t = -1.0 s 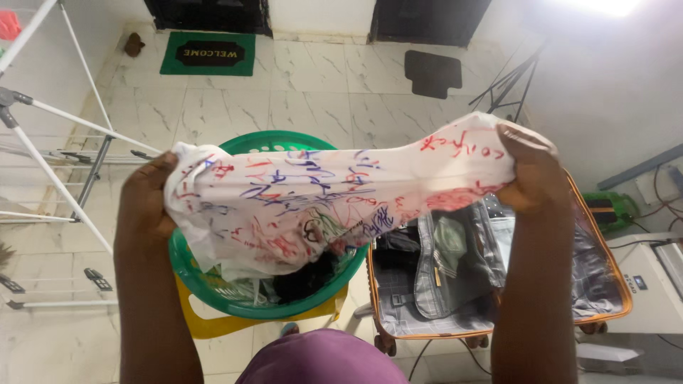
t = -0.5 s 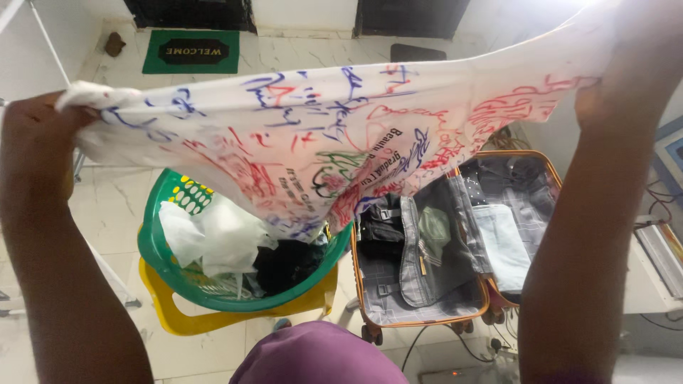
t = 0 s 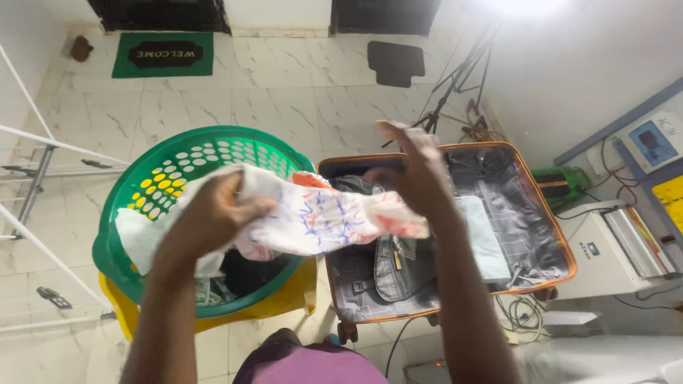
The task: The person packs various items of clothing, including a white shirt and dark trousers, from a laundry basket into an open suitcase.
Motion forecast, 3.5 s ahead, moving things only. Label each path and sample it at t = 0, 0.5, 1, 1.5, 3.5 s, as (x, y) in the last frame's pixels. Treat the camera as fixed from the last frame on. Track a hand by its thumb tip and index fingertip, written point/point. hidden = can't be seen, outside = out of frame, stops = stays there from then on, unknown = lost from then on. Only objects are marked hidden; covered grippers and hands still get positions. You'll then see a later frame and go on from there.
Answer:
white shirt with colorful signatures: (309, 217) (353, 215) (455, 160) (583, 137) (662, 125)
left hand: (266, 204)/(264, 193) (306, 236)/(309, 226) (371, 113)/(359, 112) (432, 125)/(400, 105) (475, 8)/(478, 8)
right hand: (375, 178)/(389, 130) (435, 156)/(434, 157) (620, 118)/(619, 105) outside outside

